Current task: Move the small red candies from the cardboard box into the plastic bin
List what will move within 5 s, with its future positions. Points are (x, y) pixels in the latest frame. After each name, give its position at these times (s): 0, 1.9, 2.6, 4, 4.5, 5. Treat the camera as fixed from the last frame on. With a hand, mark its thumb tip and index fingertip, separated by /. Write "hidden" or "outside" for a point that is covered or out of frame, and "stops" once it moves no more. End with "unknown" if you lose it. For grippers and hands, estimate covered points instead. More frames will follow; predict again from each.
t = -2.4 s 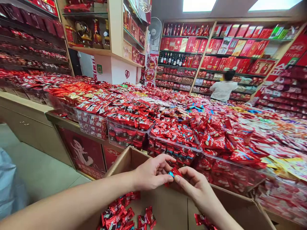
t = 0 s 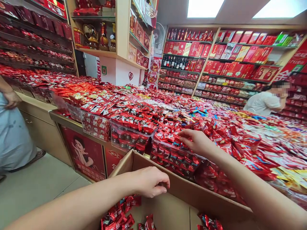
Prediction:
small red candy with blue patch: hidden hidden (170, 211) (182, 197) (175, 211) (172, 219)
left hand: (166, 191)/(170, 190) (157, 201)/(159, 191) (168, 217)/(171, 199) (177, 208)/(182, 191) (179, 212)/(182, 199) (173, 193)/(177, 191)
right hand: (181, 138)/(177, 137) outside (172, 212)/(173, 216) (188, 200)/(185, 195) (181, 205)/(180, 209) unknown

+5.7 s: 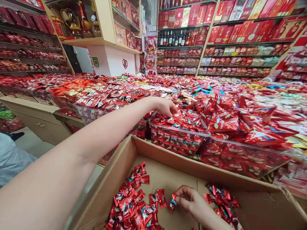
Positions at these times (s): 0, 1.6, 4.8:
left hand: (171, 118)/(178, 115) (171, 119)/(179, 120) (188, 121)/(188, 122)

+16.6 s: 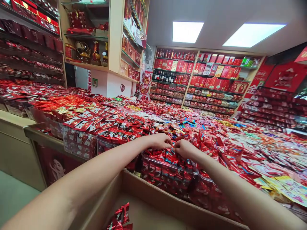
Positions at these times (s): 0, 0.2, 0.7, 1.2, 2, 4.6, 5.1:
left hand: (169, 149)/(171, 147) (171, 156)/(173, 153) (173, 158)/(175, 154) (164, 146)/(165, 145) (169, 155)/(175, 152) (180, 145)/(182, 145) (191, 150)/(189, 147)
right hand: (173, 149)/(174, 152) (177, 153)/(180, 155) (179, 153)/(181, 154) (184, 168)/(183, 172) outside unknown

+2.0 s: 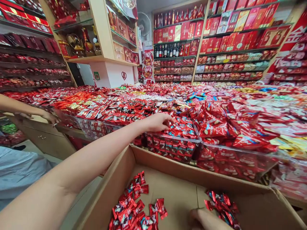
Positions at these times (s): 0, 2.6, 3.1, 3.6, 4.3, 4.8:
left hand: (168, 128)/(174, 124) (181, 118)/(184, 118) (193, 121)/(192, 119) (192, 126)/(193, 123) (184, 166)/(193, 166) (188, 191)/(189, 190)

